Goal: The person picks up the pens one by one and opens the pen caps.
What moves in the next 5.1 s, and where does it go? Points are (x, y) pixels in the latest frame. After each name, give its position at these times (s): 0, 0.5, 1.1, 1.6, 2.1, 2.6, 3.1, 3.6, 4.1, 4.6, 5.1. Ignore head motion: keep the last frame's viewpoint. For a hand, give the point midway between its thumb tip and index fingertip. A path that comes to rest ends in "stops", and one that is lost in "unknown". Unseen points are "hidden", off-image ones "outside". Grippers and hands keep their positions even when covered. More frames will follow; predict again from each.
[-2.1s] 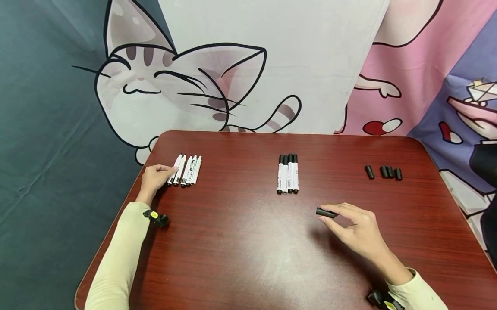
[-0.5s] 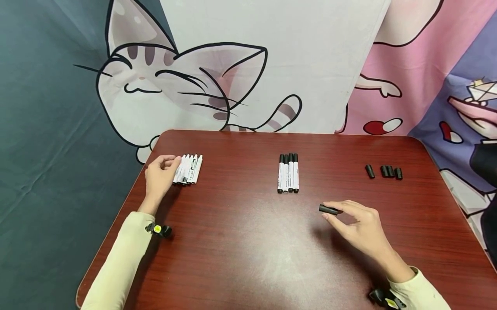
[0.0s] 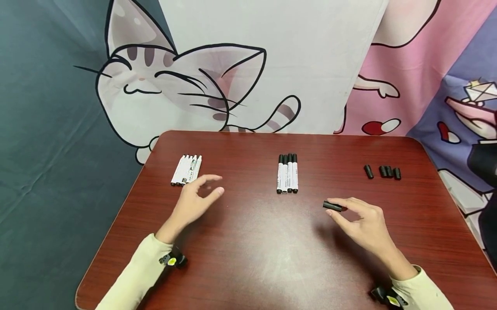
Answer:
black pen cap: (332, 206) (358, 193) (407, 155) (412, 160) (405, 168) (401, 172) stops
left hand: (220, 185) (233, 206) (233, 210) (234, 212) (235, 213) (235, 213) (236, 212) (237, 210) (248, 201) (270, 169) (279, 172)
right hand: (329, 209) (354, 193) (408, 157) (415, 162) (408, 168) (407, 170) (408, 168) (378, 170) (333, 204) (318, 214) (316, 216)

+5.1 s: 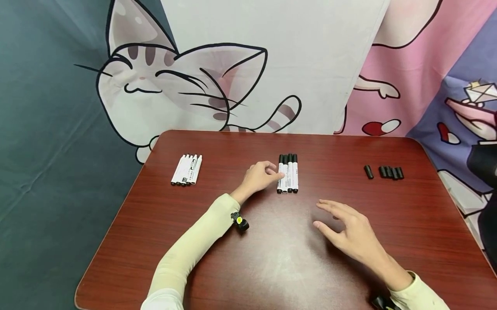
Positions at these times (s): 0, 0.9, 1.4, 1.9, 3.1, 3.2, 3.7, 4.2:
white marker pen: (280, 175) (280, 175) (279, 175) (277, 175) (277, 198) (277, 207) (273, 220) (274, 221)
black pen cap: (281, 158) (281, 158) (281, 158) (281, 158) (290, 185) (295, 198) (296, 221) (297, 223)
left hand: (280, 172) (281, 176) (280, 176) (276, 174) (274, 204) (273, 210) (269, 222) (270, 224)
right hand: (316, 216) (319, 218) (321, 217) (323, 216) (319, 216) (319, 217) (310, 223) (296, 229)

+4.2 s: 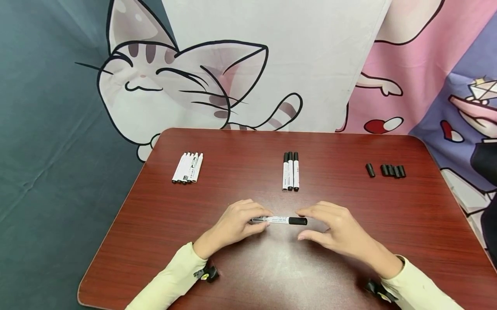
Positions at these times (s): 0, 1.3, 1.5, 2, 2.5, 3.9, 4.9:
white marker pen: (274, 220) (276, 218) (276, 220) (277, 220) (276, 221) (279, 222) (259, 206)
black pen cap: (297, 221) (299, 218) (298, 219) (296, 221) (295, 222) (295, 222) (319, 210)
left hand: (271, 222) (280, 226) (280, 226) (283, 225) (282, 225) (282, 227) (262, 212)
right hand: (296, 228) (293, 221) (292, 222) (291, 224) (290, 225) (293, 226) (314, 213)

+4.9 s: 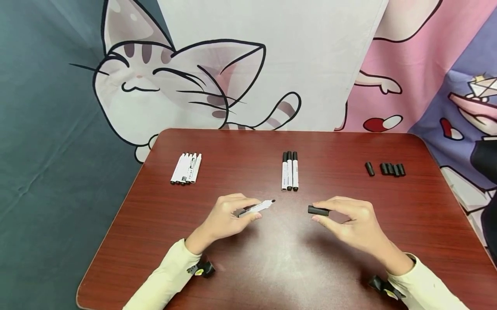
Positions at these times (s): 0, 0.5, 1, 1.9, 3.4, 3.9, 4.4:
white marker pen: (258, 208) (247, 202) (228, 186) (170, 161) (172, 168) stops
left hand: (261, 213) (250, 205) (229, 187) (168, 157) (169, 166) stops
right hand: (313, 214) (319, 208) (320, 207) (322, 208) (321, 212) stops

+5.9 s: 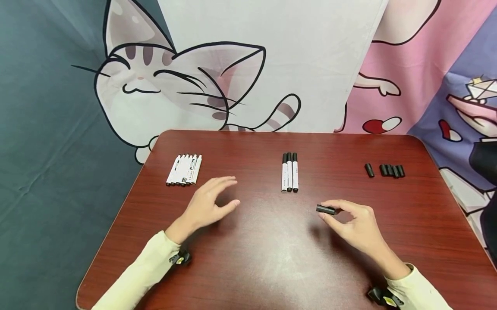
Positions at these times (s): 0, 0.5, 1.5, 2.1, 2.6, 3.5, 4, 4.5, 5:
black pen cap: (326, 209) (351, 185) (417, 159) (412, 169) (406, 170) stops
left hand: (236, 192) (242, 203) (239, 208) (239, 208) (238, 207) (237, 205) (245, 203) (268, 176) (281, 170)
right hand: (322, 213) (348, 187) (419, 157) (416, 167) (414, 168) (397, 161) (345, 195) (331, 207) (326, 209)

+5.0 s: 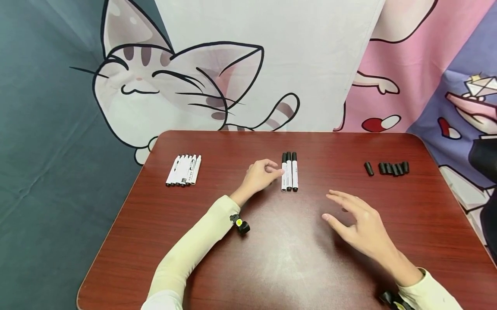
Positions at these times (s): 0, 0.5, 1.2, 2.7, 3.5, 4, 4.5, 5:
white marker pen with black cap: (284, 171) (284, 171) (283, 171) (269, 168) (272, 206) (274, 217) stops
left hand: (281, 169) (284, 172) (283, 174) (269, 175) (267, 210) (270, 222) (270, 224) (274, 225)
right hand: (326, 208) (327, 210) (327, 211) (326, 212) (320, 215) (311, 219) (292, 225) (289, 225)

